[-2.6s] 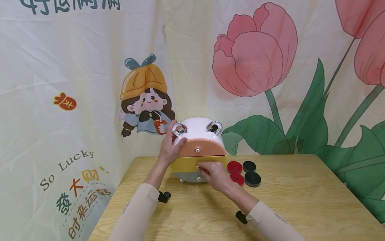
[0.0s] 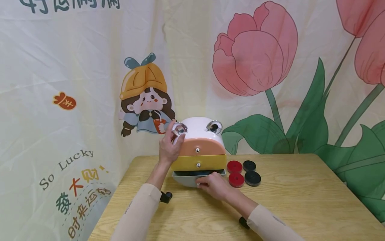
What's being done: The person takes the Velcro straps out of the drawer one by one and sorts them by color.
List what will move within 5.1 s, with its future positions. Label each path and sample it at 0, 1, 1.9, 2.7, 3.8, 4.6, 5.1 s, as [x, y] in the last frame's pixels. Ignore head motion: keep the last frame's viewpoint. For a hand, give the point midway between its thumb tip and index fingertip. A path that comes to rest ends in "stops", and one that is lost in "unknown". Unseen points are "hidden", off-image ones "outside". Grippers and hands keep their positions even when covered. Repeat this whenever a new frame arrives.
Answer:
grey drawer with silver knob: [196, 179] [197, 184] [198, 189] stops
right hand: [187, 184] [188, 193] [189, 201] [186, 184] [189, 180] stops

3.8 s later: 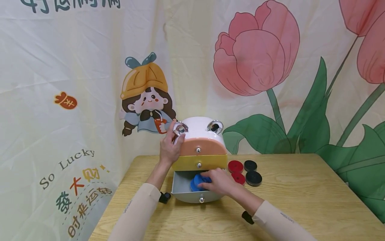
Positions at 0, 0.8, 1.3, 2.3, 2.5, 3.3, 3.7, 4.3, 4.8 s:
blue Velcro strap roll: [202, 180] [202, 180] [202, 181] [207, 177] [210, 175] [224, 164] [230, 162] [240, 157] [248, 155]
right hand: [190, 179] [190, 181] [191, 181] [196, 179] [199, 176] [212, 166] [218, 163] [229, 157] [236, 156]

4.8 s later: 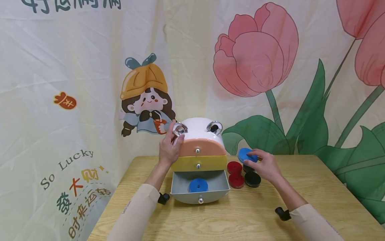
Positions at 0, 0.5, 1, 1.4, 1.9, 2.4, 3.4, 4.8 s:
blue Velcro strap roll: [247, 156] [254, 157] [259, 158] [262, 160] [264, 164] stops
right hand: [235, 156] [242, 156] [246, 158] [249, 160] [252, 163] [252, 165] [242, 150] [212, 158]

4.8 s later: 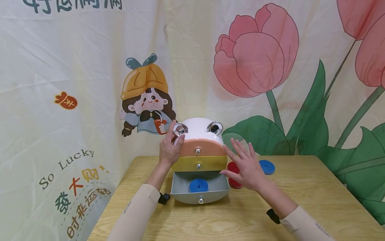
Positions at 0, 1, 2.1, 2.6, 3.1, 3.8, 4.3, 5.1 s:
blue Velcro strap roll: [199, 186] [199, 186] [198, 186] [198, 186] [198, 185] [198, 185] [198, 182] [204, 177]
right hand: [212, 158] [190, 177] [188, 183] [189, 186] [189, 185] [187, 185] [187, 182] [193, 178]

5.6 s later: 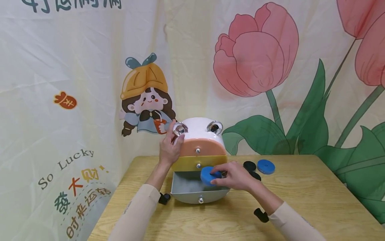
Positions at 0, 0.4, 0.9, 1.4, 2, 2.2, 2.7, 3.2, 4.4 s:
blue Velcro strap roll: [211, 175] [217, 176] [228, 174] [239, 171] [251, 169] [255, 170] [263, 172] [269, 177] [270, 179]
right hand: [201, 177] [207, 178] [218, 175] [228, 172] [240, 169] [243, 170] [251, 172] [256, 176] [258, 181]

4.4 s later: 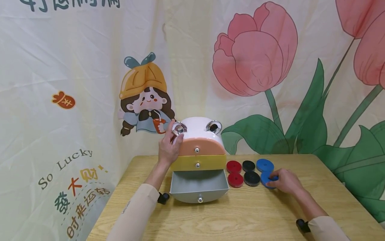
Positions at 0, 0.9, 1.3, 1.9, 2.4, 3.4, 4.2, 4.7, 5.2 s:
right hand: [257, 180] [247, 166] [232, 169] [220, 173] [211, 177] [194, 193] [188, 201] [189, 201] [188, 194]

